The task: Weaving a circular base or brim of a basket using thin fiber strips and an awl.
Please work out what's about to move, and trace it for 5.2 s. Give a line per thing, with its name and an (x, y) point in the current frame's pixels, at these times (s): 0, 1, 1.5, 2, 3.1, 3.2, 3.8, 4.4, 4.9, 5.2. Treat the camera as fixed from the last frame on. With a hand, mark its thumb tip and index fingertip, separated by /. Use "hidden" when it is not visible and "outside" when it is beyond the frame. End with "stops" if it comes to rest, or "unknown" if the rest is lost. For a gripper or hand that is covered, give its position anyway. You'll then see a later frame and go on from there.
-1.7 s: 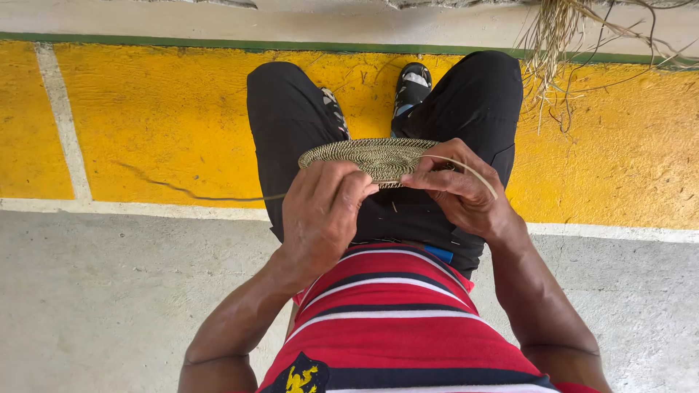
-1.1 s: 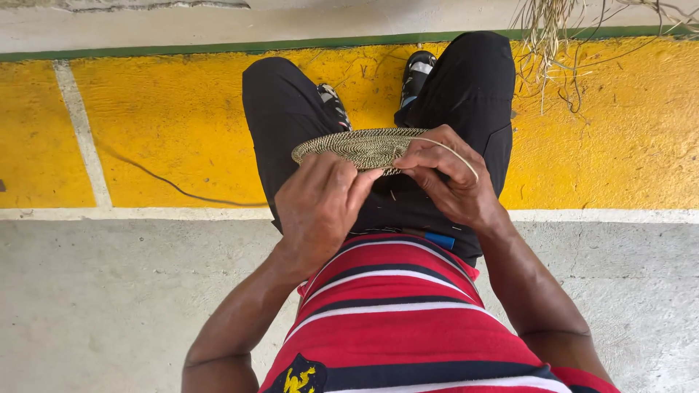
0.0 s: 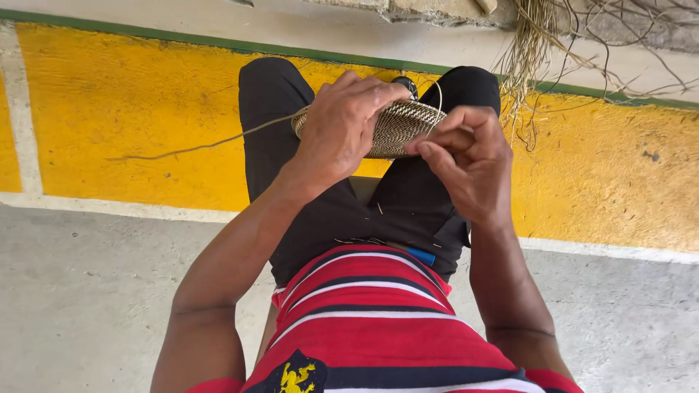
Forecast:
round woven basket base: (382, 130) (380, 134) (381, 135) (380, 134) (390, 145) (392, 141) (393, 127) (384, 133) (381, 126) (378, 125)
thin pale fiber strip: (439, 104) (438, 115) (434, 116) (429, 120) (413, 111) (413, 129) (408, 113) (403, 98) (463, 74) (429, 128)
left hand: (381, 109)/(403, 89) (383, 130)/(410, 97) (382, 131)/(407, 103) (380, 132)/(406, 103) (371, 148)/(414, 128) (386, 130)/(414, 118) (386, 106)/(409, 97) (396, 108)/(394, 102) (392, 101)/(397, 94) (376, 111)/(407, 92)
right hand: (426, 143)/(437, 130) (406, 128)/(417, 128) (405, 127)/(413, 121) (409, 135)/(411, 127) (426, 114)/(413, 106) (405, 100)/(411, 110) outside/(380, 6) (412, 91)/(411, 85) (438, 82)/(440, 117) (441, 153)/(432, 137)

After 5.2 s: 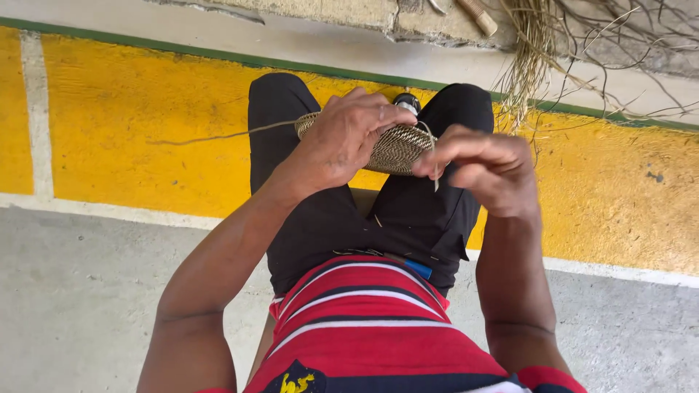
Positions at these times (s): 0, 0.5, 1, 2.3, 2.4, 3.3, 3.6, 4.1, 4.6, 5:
thin pale fiber strip: (434, 151) (435, 125) (418, 147) (413, 127) (409, 141) (426, 119) (415, 126) (418, 99) (404, 102) (405, 102)
left hand: (381, 133)/(411, 118) (384, 127)/(412, 116) (384, 140)/(411, 128) (388, 130)/(403, 117) (390, 131)/(404, 124) (387, 126)/(409, 114) (391, 128)/(409, 116) (390, 131)/(406, 126) (388, 122)/(391, 117) (382, 117)/(391, 100)
right hand: (444, 175)/(435, 159) (418, 142)/(433, 140) (415, 163)/(414, 145) (443, 122)/(431, 130) (448, 170)/(427, 160) (413, 135)/(423, 129) (404, 132)/(415, 129) (417, 99)/(414, 94) (404, 62)/(434, 89) (418, 86)/(415, 98)

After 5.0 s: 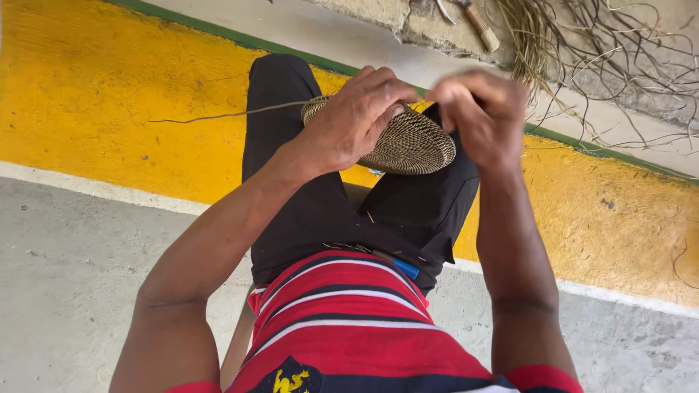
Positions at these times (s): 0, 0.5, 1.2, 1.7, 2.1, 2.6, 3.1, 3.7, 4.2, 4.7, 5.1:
round woven basket base: (389, 140) (390, 142) (389, 142) (395, 152) (400, 152) (408, 169) (402, 151) (397, 165) (378, 174) (374, 173) (369, 169)
thin pale fiber strip: (423, 102) (429, 111) (427, 118) (406, 147) (409, 121) (416, 143) (412, 103) (422, 148) (412, 164) (414, 163) hidden
left hand: (397, 112)/(411, 97) (397, 119)/(419, 103) (399, 122)/(423, 106) (392, 141)/(418, 132) (403, 136)/(406, 124) (395, 173)/(404, 164) (405, 143)/(414, 136) (393, 188)/(398, 162) (362, 192)/(365, 172) (360, 177)/(349, 161) (339, 178)/(334, 152)
right hand: (440, 87)/(433, 98) (419, 128)/(427, 121) (413, 124)/(421, 118) (412, 129)/(405, 114) (413, 102)/(413, 99) (434, 124)/(434, 125) (416, 102)/(439, 123) (411, 193)/(418, 167) (411, 206)/(407, 193) (407, 203)/(404, 188) (403, 198)/(400, 183)

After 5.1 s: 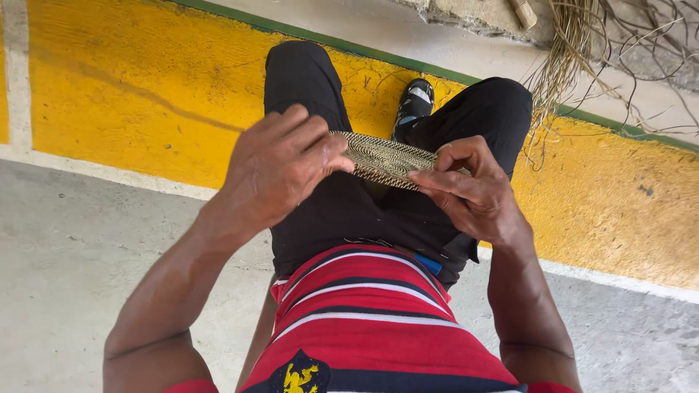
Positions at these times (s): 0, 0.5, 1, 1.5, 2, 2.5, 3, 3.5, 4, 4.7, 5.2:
round woven basket base: (382, 160) (374, 148) (371, 153) (373, 155) (370, 152) (370, 155) (404, 161) (411, 161) (429, 146) (413, 137) (416, 140)
thin pale fiber strip: hidden hidden hidden hidden hidden hidden (429, 178) (425, 167) (452, 104) (459, 121) (450, 113)
left hand: (349, 172)/(343, 144) (356, 143)/(341, 121) (335, 98)/(337, 97) (358, 119)/(357, 111) (361, 120)/(365, 118) (354, 129)/(356, 124) (345, 189)/(351, 160) (411, 197)/(421, 183) (427, 150)/(435, 138) (420, 131)/(449, 110) (427, 134)/(456, 112)
right hand: (420, 190)/(416, 175) (410, 161)/(406, 142) (408, 161)/(398, 140) (407, 171)/(396, 145) (399, 170)/(388, 148) (391, 183)/(380, 155) (430, 214)/(437, 186) (431, 204)/(440, 184) (443, 121)/(443, 132) (454, 143)/(470, 134) (445, 129)/(462, 132)

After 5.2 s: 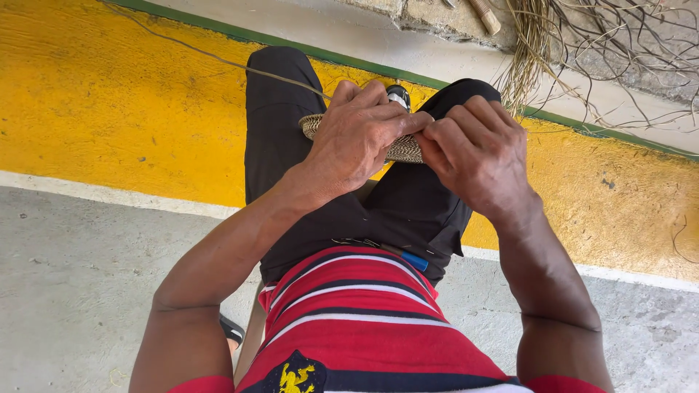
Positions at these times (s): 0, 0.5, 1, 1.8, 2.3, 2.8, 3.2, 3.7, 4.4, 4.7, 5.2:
thin pale fiber strip: (422, 118) (413, 110) (404, 103) (416, 115) hidden hidden hidden hidden hidden hidden hidden
left hand: (402, 139)/(427, 116) (397, 147)/(432, 137) (406, 134)/(409, 122) (398, 132)/(407, 122) (391, 127)/(415, 110) (397, 126)/(425, 112) (406, 124)/(424, 108) (402, 130)/(426, 107) (402, 126)/(423, 106) (401, 129)/(424, 107) (398, 156)/(406, 142)
right hand: (418, 133)/(434, 135) (424, 134)/(414, 119) (418, 111)/(407, 106) (422, 111)/(425, 125) (415, 144)/(425, 124) (420, 135)/(431, 127) (421, 143)/(430, 127) (421, 129)/(430, 123) (419, 132)/(433, 127) (418, 125)/(435, 131) (426, 162)/(429, 139)

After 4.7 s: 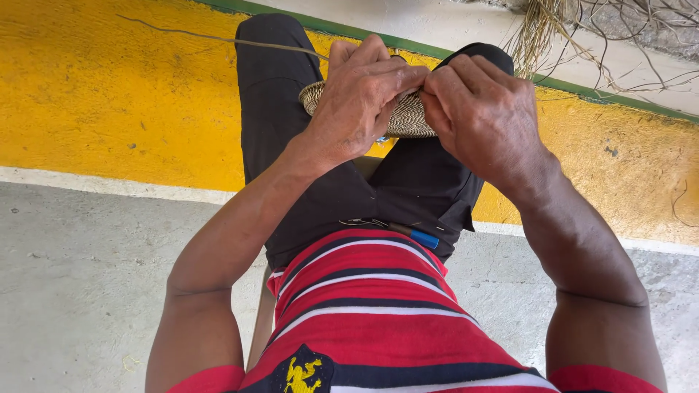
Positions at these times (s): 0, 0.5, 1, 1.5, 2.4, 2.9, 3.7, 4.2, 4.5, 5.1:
round woven basket base: (395, 116) (398, 124) (377, 130) (395, 123) (400, 128) (378, 122) (387, 128) (400, 123) stops
left hand: (403, 97)/(428, 71) (401, 126)/(411, 110) (399, 162)/(400, 146) (407, 123)/(408, 109) (405, 134)/(404, 120) (396, 150)/(402, 132) (406, 148)/(406, 131) (407, 118)/(406, 108) (404, 117)/(401, 111) (382, 109)/(421, 90)
right hand: (422, 92)/(441, 97) (432, 131)/(435, 106) (410, 153)/(412, 145) (423, 138)/(431, 119) (441, 88)/(440, 76) (412, 140)/(409, 133) (412, 141)/(407, 128) (422, 105)/(413, 100) (405, 109)/(417, 111) (416, 110)/(415, 92)

